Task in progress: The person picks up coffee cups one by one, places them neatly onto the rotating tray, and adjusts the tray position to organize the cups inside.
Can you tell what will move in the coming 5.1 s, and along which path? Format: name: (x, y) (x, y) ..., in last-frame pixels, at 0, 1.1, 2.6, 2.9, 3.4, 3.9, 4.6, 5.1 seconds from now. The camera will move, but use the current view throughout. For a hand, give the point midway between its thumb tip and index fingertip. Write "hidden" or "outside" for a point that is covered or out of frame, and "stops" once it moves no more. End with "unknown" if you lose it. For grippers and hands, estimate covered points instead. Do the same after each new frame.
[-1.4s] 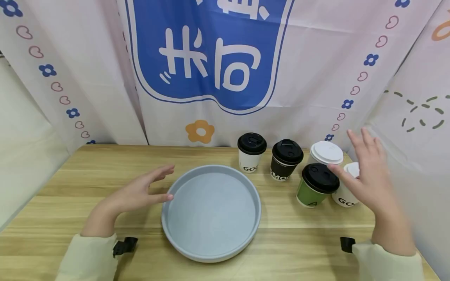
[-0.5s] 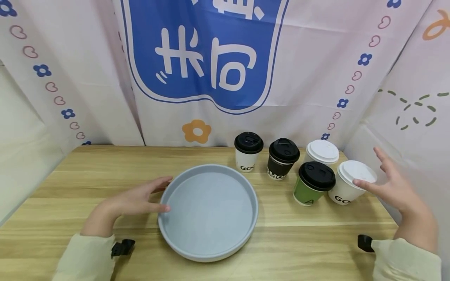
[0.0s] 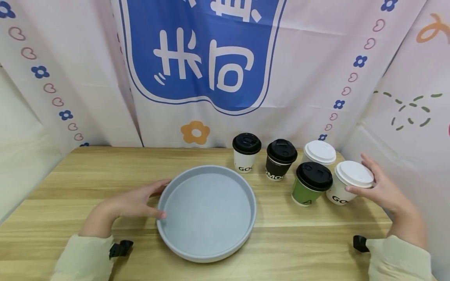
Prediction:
white cup with white lid: (348, 183) (350, 185) (365, 184) (364, 185) (352, 187) (331, 189) (303, 191) (276, 190)
right hand: (348, 170) (344, 173) (360, 175) (358, 177) (347, 181) (326, 183) (295, 186) (268, 185)

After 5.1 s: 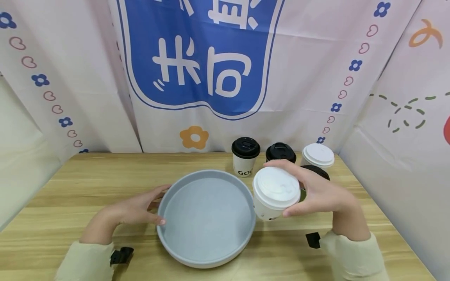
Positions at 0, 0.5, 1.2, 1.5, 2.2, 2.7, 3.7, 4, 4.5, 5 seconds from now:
white cup with white lid: (275, 194) (249, 199) (226, 214) (219, 223) (210, 231) stops
right hand: (267, 188) (242, 195) (219, 212) (213, 220) (205, 229) (203, 229) (235, 196) (252, 183) (280, 165) (307, 159)

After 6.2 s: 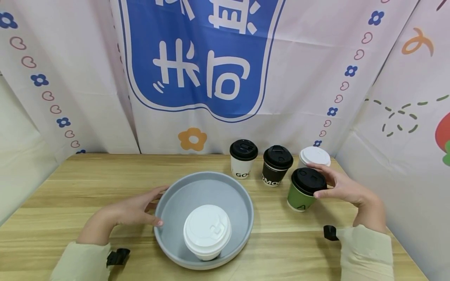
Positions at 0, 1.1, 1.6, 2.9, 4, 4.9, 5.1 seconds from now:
white cup with white lid: (207, 232) (207, 232) (207, 232) (205, 232) (195, 232) (189, 232) (189, 231)
left hand: (163, 202) (163, 202) (164, 202) (163, 201) (166, 194) (169, 191) (163, 192)

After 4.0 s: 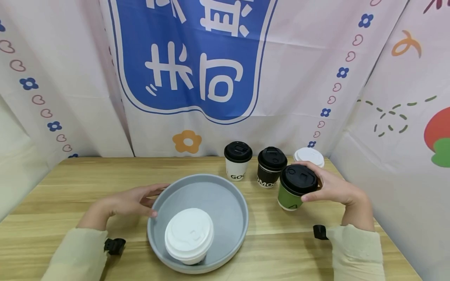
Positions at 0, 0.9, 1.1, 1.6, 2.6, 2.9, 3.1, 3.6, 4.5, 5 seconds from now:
white cup with white lid: (189, 236) (184, 235) (183, 235) (183, 235) (183, 235) (181, 235) (180, 234) (176, 232) (172, 231) (171, 230)
green cup with black lid: (296, 187) (294, 188) (294, 187) (292, 188) (293, 188) (293, 188) (292, 189) (292, 188) (286, 186) (274, 189)
left hand: (159, 198) (162, 194) (157, 196) (145, 209) (150, 226) (149, 224) (148, 223) (149, 218) (148, 212) (149, 210)
right hand: (290, 180) (288, 181) (288, 181) (285, 181) (285, 181) (285, 182) (285, 182) (284, 182) (280, 180) (268, 184)

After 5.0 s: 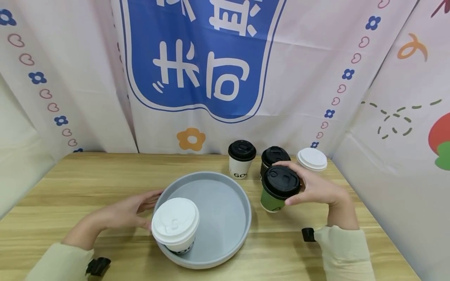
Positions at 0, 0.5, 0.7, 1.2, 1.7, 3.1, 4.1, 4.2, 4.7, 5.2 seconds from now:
green cup with black lid: (278, 188) (265, 194) (257, 197) (236, 212) (223, 225) (220, 230) stops
right hand: (273, 183) (259, 189) (252, 193) (229, 207) (217, 222) (224, 210) (307, 154) (311, 153) (322, 151) (313, 158)

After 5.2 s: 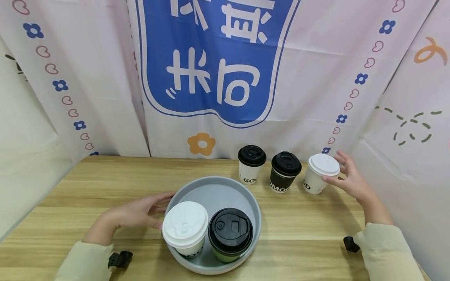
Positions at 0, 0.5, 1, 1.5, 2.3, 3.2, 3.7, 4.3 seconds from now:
green cup with black lid: (230, 234) (230, 234) (230, 234) (230, 234) (230, 234) (230, 234) (226, 236) (220, 236)
white cup with white lid: (320, 173) (320, 173) (320, 174) (326, 174) (330, 175) (321, 178) (319, 180) (313, 183)
left hand: (167, 208) (167, 207) (167, 207) (167, 207) (158, 222) (165, 227) (167, 224) (165, 218)
right hand: (325, 163) (319, 166) (316, 167) (323, 168) (325, 170) (316, 172) (313, 173) (307, 175)

